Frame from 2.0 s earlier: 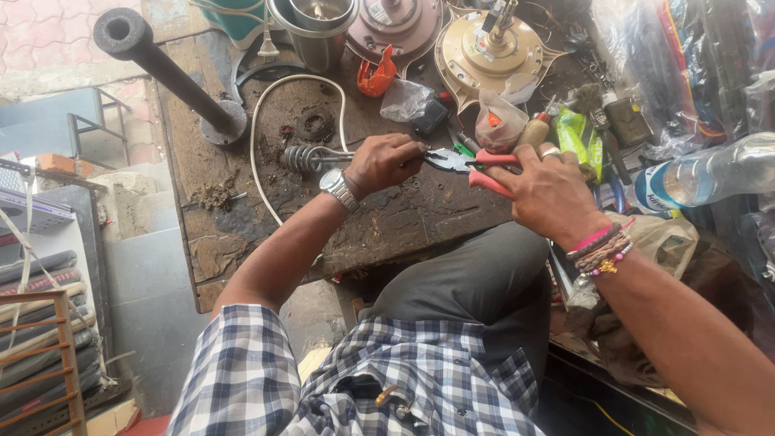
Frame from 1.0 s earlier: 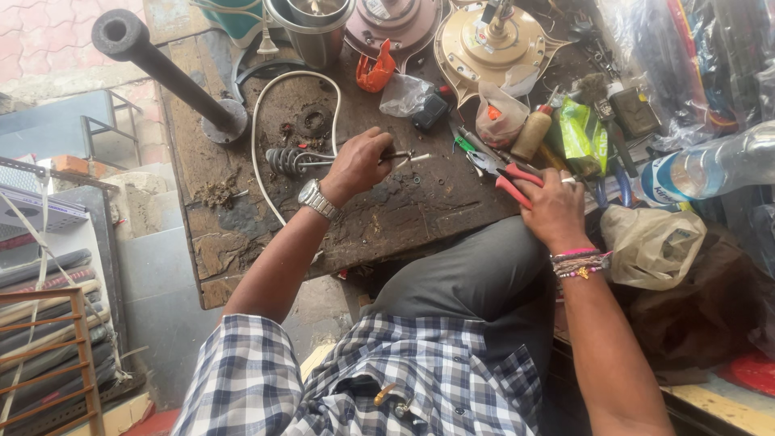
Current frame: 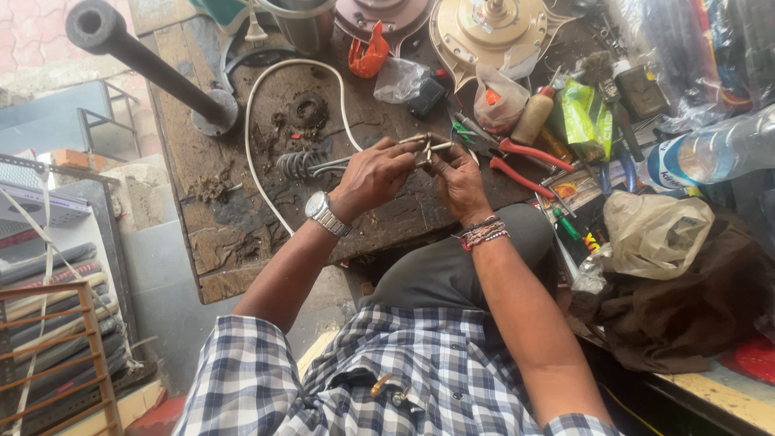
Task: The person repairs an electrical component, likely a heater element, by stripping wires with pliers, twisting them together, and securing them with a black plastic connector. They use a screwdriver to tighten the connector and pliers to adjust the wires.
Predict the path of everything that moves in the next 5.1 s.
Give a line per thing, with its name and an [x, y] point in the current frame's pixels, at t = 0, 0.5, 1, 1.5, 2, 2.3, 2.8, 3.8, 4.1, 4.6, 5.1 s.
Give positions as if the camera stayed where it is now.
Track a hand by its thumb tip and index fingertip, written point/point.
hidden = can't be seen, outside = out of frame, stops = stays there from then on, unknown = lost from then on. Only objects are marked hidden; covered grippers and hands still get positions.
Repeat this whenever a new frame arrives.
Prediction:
red-handled pliers: [503, 154] [503, 154] [503, 154] [504, 157] [490, 172] [477, 169] [477, 168] [485, 176] [479, 174] [477, 193] [485, 179]
coiled metal immersion heater element: [339, 162] [331, 155] [335, 144] [330, 148] [328, 149] [331, 149] [336, 152] [348, 130] stops
white power cord with plug: [297, 61] [304, 68] [313, 68] stops
left hand: [409, 171]/[414, 165] [411, 173]/[416, 169] [408, 162]/[407, 165] [411, 154]/[404, 150] [416, 154]/[411, 143] [415, 159]/[406, 150] [414, 167]/[410, 161] [419, 160]/[423, 146] [418, 159]/[418, 149] [415, 164]/[416, 157] [421, 165]/[427, 148]
right hand: [433, 156]/[429, 139] [435, 159]/[433, 148] [445, 156]/[438, 144] [506, 183]/[516, 149] [526, 169]/[524, 156] [499, 198]/[500, 161] [487, 192]/[495, 177] [511, 199]/[500, 178] [510, 199]/[493, 176] [504, 223]/[481, 201] [520, 207]/[499, 178]

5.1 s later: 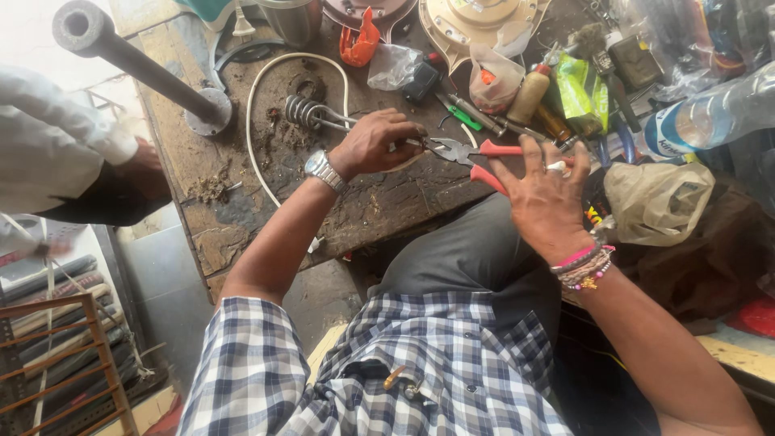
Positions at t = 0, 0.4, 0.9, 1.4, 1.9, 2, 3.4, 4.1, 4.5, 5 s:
red-handled pliers: [482, 160] [480, 158] [474, 164] [476, 162] [463, 153] [464, 153] [489, 159] [478, 148] [501, 154] [501, 154]
coiled metal immersion heater element: [339, 121] [340, 121] [341, 119] [339, 119] [338, 117] [338, 118] [330, 115] [336, 122] [332, 147] [332, 150]
left hand: [417, 151]/[421, 134] [419, 145]/[422, 131] [417, 145]/[422, 132] [416, 147]/[422, 131] [418, 143]/[421, 128] [417, 143]/[421, 128] [405, 128]/[400, 124] [410, 125]/[404, 122] [418, 136]/[413, 125] [416, 136]/[418, 121]
right hand: [519, 186]/[496, 158] [509, 179]/[492, 154] [504, 193]/[484, 165] [511, 191]/[491, 163] [507, 177]/[486, 151] [506, 177]/[485, 151] [520, 186]/[500, 163] [466, 154]/[469, 135] [443, 143]/[437, 137] [440, 143]/[436, 141]

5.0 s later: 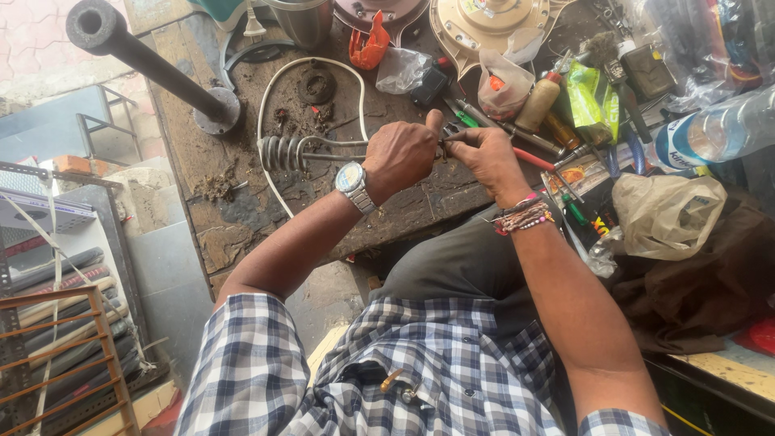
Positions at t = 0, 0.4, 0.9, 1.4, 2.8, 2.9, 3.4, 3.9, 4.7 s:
coiled metal immersion heater element: [339, 150] [335, 151] [333, 147] [331, 147] [376, 108] [386, 119] [391, 155] [374, 132] [359, 144]
white power cord with plug: [315, 58] [317, 58] [318, 61] [319, 61] [320, 64] [326, 67] [354, 74] [379, 77] [380, 73]
left hand: [424, 138]/[427, 123] [420, 142]/[422, 126] [422, 143]/[423, 133] [425, 144]/[419, 127] [462, 160]/[465, 123] [457, 174]/[479, 146] [429, 205]/[458, 187] [414, 171]/[418, 162] [413, 188]/[415, 164]
right hand: [448, 146]/[443, 144] [444, 153]/[443, 144] [446, 148]/[444, 147] [444, 152]/[448, 144] [480, 143]/[439, 149] [460, 151]/[427, 148] [443, 140]/[442, 121] [483, 138]/[483, 129] [436, 178]/[435, 171]

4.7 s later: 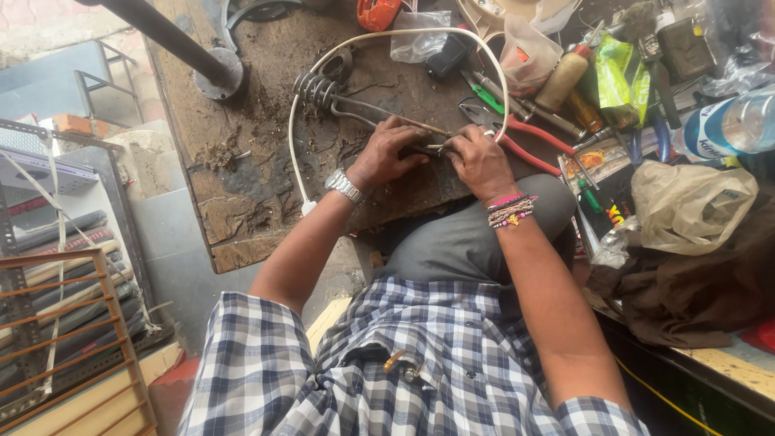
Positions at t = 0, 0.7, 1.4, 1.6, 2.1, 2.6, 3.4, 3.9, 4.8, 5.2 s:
left hand: [423, 163]/[427, 137] [421, 144]/[419, 140] [419, 146]/[416, 141] [421, 142]/[416, 138] [418, 143]/[423, 133] [426, 137]/[420, 137] [424, 142]/[424, 134] [427, 138]/[417, 141] stops
right hand: [448, 154]/[448, 146] [445, 152]/[446, 144] [431, 148]/[432, 141] [430, 148]/[432, 140] [433, 145]/[432, 135] [437, 147]/[437, 137] [435, 147]/[435, 137] [435, 148]/[436, 140] [444, 139]/[447, 132] [479, 114]/[482, 110]

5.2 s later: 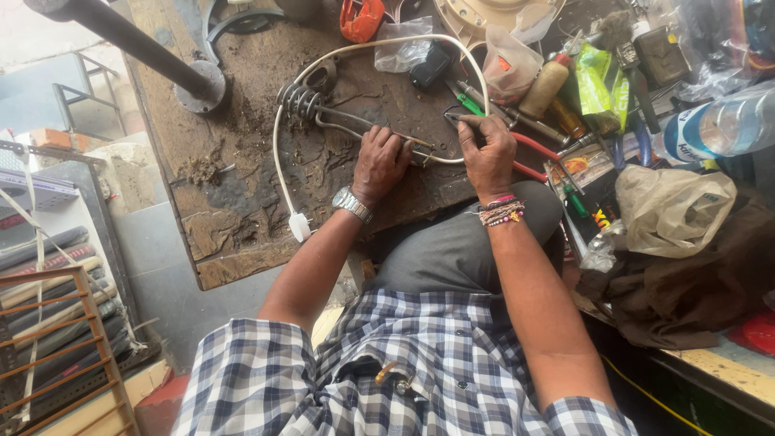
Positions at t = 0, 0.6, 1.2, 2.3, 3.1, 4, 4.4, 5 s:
left hand: [411, 144]/[399, 148] [388, 134]/[379, 133] [386, 136]/[381, 132] [388, 135]/[387, 126] [396, 136]/[392, 127] [395, 131]/[390, 121] stops
right hand: [461, 123]/[463, 119] [440, 151]/[440, 145] [417, 144]/[413, 143] [470, 117]/[473, 100] [642, 14]/[627, 11] outside outside outside

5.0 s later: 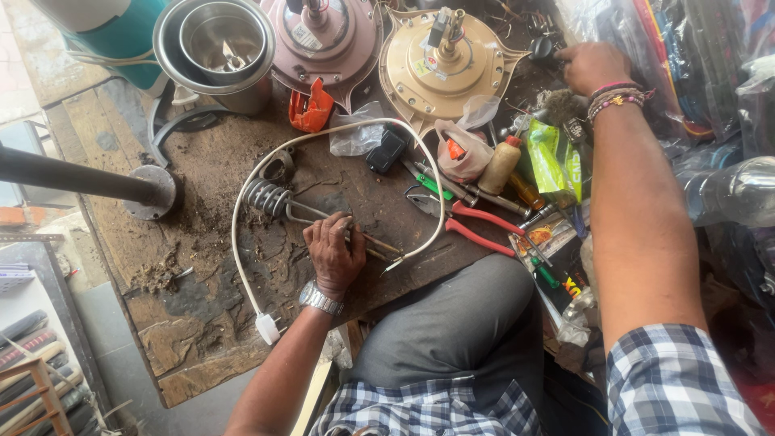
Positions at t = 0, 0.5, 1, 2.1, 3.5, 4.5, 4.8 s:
white power cord with plug: [340, 127] [340, 127] [340, 127] [340, 127] [285, 137] [319, 124] [320, 124]
left hand: [356, 225]/[349, 218] [356, 225]/[348, 219] [355, 224]/[347, 219] [356, 220]/[349, 214] [354, 262]/[357, 261] [373, 252]/[376, 251] [375, 252]/[378, 249]
right hand: [570, 64]/[557, 54] [565, 65]/[557, 54] [559, 61]/[558, 48] [566, 43]/[579, 39] [386, 280]/[378, 273] [384, 260]/[385, 253] [386, 259]/[386, 252]

